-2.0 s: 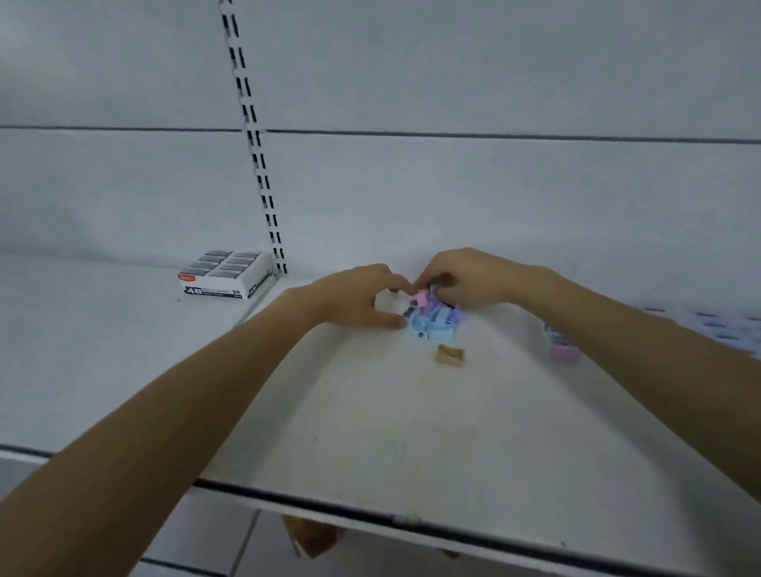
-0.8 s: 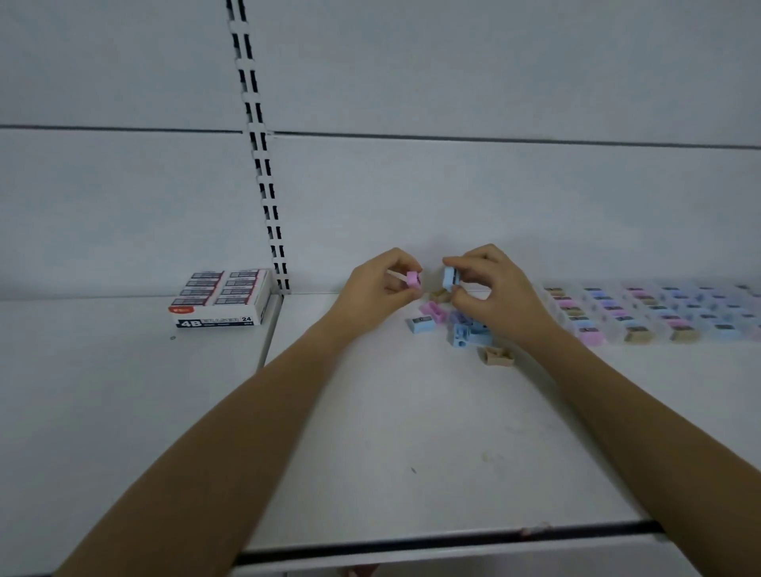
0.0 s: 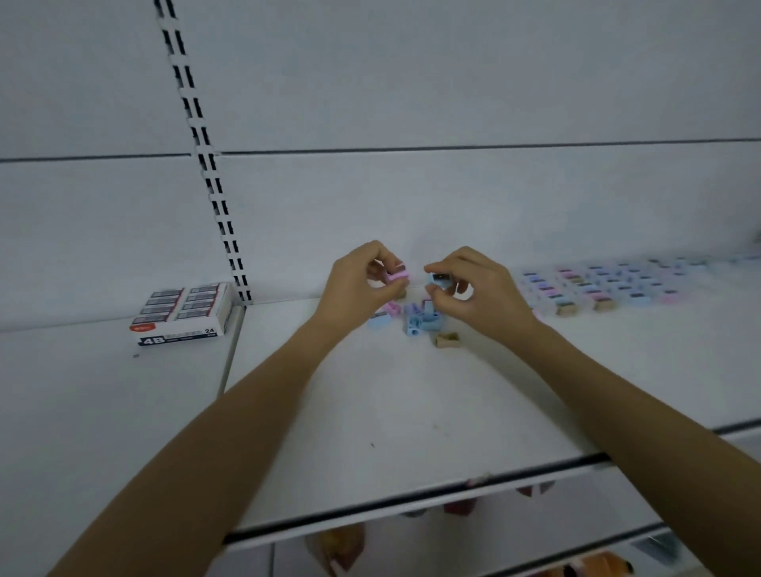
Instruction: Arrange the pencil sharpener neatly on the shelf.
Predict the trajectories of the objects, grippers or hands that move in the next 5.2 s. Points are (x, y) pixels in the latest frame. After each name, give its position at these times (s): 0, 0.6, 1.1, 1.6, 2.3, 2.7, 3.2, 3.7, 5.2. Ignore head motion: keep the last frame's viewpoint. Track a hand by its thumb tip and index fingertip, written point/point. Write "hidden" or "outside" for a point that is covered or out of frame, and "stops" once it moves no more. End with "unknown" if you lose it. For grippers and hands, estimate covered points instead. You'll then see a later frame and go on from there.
pink pencil sharpener: (397, 275) (706, 257) outside (728, 214) (708, 271) (709, 277) (710, 278) (714, 277) hidden
light blue pencil sharpener: (441, 282) outside outside outside (741, 269) stops
left hand: (407, 280)/(397, 275) (735, 257)/(725, 240) outside (743, 215)/(738, 203) (715, 270)/(706, 270) (719, 266)/(699, 268) (722, 267)/(701, 269) (729, 265)/(703, 264) (393, 318)/(389, 297)
right hand: (431, 289)/(426, 274) outside outside outside (740, 263)/(726, 259) (739, 265)/(720, 266) (744, 265)/(721, 265) (752, 258)/(730, 257) (477, 293)/(458, 292)

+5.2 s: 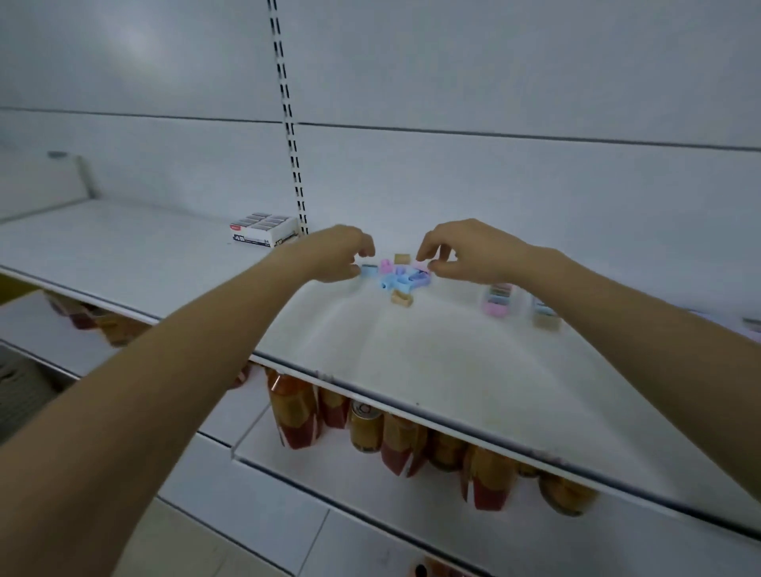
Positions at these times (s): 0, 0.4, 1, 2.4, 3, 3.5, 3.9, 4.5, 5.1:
light blue pencil sharpener: (369, 269) (367, 265) (371, 247) (404, 219) outside outside outside outside outside
pink pencil sharpener: (385, 265) (385, 265) (390, 248) (438, 255) outside outside outside outside outside
left hand: (359, 263)/(371, 250) (372, 263)/(376, 251) (370, 250)/(377, 243) (404, 217)/(414, 205) outside outside outside outside outside
right hand: (429, 264)/(419, 259) (394, 250)/(389, 246) (388, 249)/(385, 242) (446, 265)/(438, 245) outside outside outside outside outside

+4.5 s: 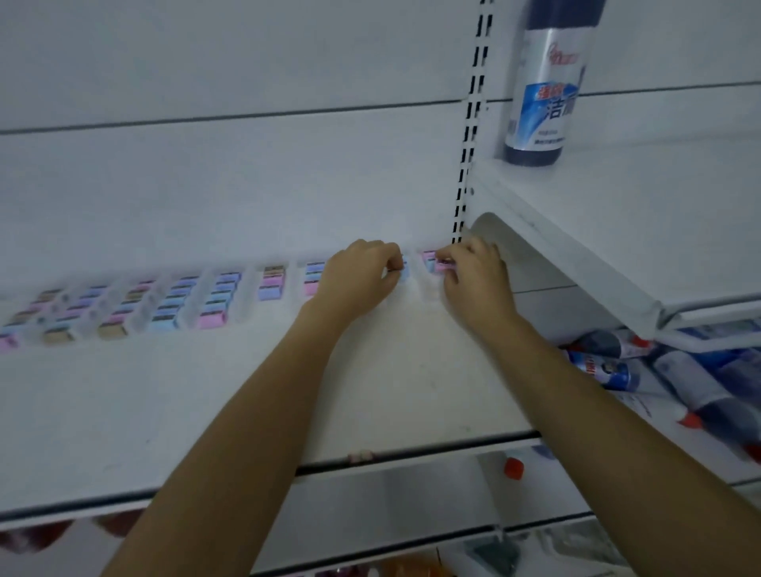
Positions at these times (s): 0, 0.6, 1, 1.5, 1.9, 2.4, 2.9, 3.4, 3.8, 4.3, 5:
left hand: (394, 261)/(395, 261) (402, 271)/(401, 269) (407, 270)/(405, 265) (359, 227)/(358, 219) (177, 207)/(188, 198) outside outside outside outside outside outside
right hand: (458, 268)/(440, 251) (457, 271)/(440, 265) (456, 270)/(440, 263) (433, 261)/(415, 257) (243, 295)/(240, 283) outside outside outside outside outside outside

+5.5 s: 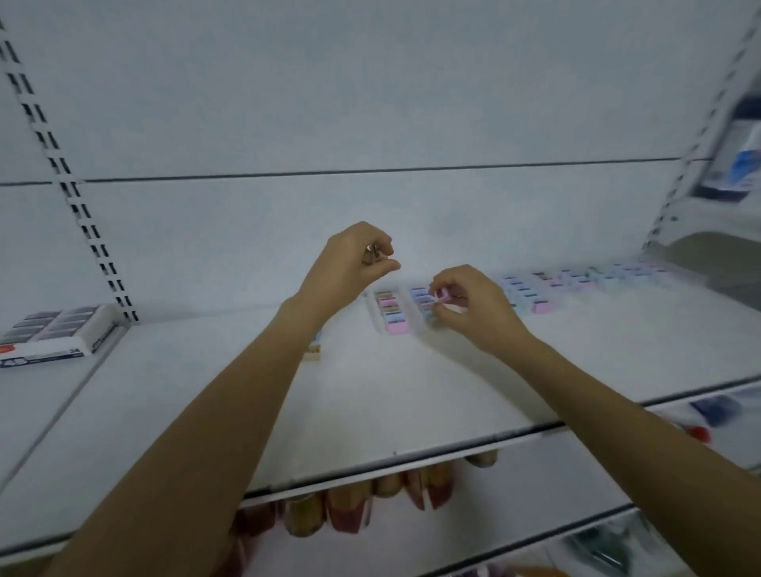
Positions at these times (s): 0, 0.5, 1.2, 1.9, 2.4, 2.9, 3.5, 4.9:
tan pencil sharpener: (373, 252) (599, 249) (581, 240) (581, 294) hidden hidden (584, 292) hidden
pink pencil sharpener: (445, 294) (689, 317) (646, 276) (602, 291) stops
left hand: (395, 263)/(389, 253) (607, 248)/(590, 247) (581, 238)/(574, 235) (572, 291)/(565, 290) (566, 284)/(559, 287) (568, 283)/(559, 288) (507, 230)/(498, 228) (279, 319)/(290, 314)
right hand: (439, 305)/(433, 296) (663, 323)/(666, 310) (626, 281)/(632, 271) (596, 292)/(595, 288) (606, 289)/(591, 288) (610, 284)/(597, 280) (562, 277)/(540, 268) (296, 330)/(293, 325)

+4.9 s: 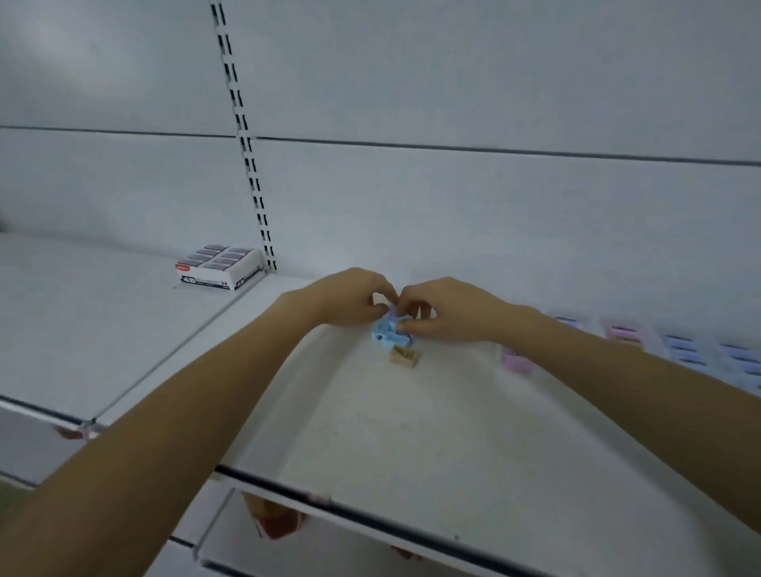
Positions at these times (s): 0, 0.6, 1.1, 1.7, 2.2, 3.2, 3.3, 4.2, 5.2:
purple pencil sharpener: (391, 313) (388, 288) (378, 265) (489, 308) outside outside outside outside outside
light blue pencil sharpener: (405, 321) (416, 285) (419, 287) (522, 352) outside outside outside outside outside
left hand: (385, 307)/(399, 304) (386, 292)/(379, 279) (382, 273)/(378, 259) (486, 318)/(495, 304) outside outside outside outside outside
right hand: (396, 324)/(396, 318) (414, 295)/(407, 268) (417, 294)/(411, 278) (517, 360)/(515, 339) outside outside outside outside outside

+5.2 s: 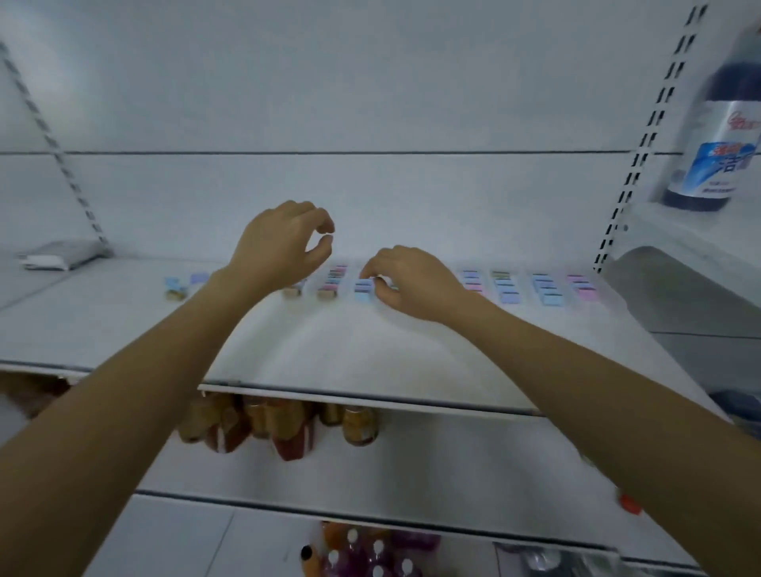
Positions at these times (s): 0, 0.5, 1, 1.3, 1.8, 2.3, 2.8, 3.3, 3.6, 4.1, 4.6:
light blue pencil sharpener: (170, 282) (170, 282) (170, 282) (176, 276) (153, 249) (143, 243) (222, 252) (371, 296) (411, 285) (414, 249) (443, 299)
purple pencil sharpener: (199, 278) (199, 278) (199, 278) (198, 275) (197, 255) (198, 263) (271, 292) (447, 371) (482, 350) (476, 284) (476, 300)
left hand: (326, 227)/(326, 221) (103, 266)/(115, 262) (156, 285)/(170, 266) (168, 278)/(184, 266) (156, 257)/(159, 246) (159, 257)/(136, 240) (231, 265)/(232, 252) (381, 309)/(387, 290) (431, 301)/(411, 285) (433, 253)/(408, 249) (436, 298)/(430, 305)
right hand: (377, 275)/(363, 268) (206, 286)/(196, 280) (191, 275)/(187, 265) (193, 272)/(184, 271) (190, 257)/(185, 242) (189, 263)/(187, 254) (260, 295)/(258, 281) (434, 373)/(433, 352) (466, 346)/(469, 332) (471, 287)/(468, 276) (483, 304)/(477, 303)

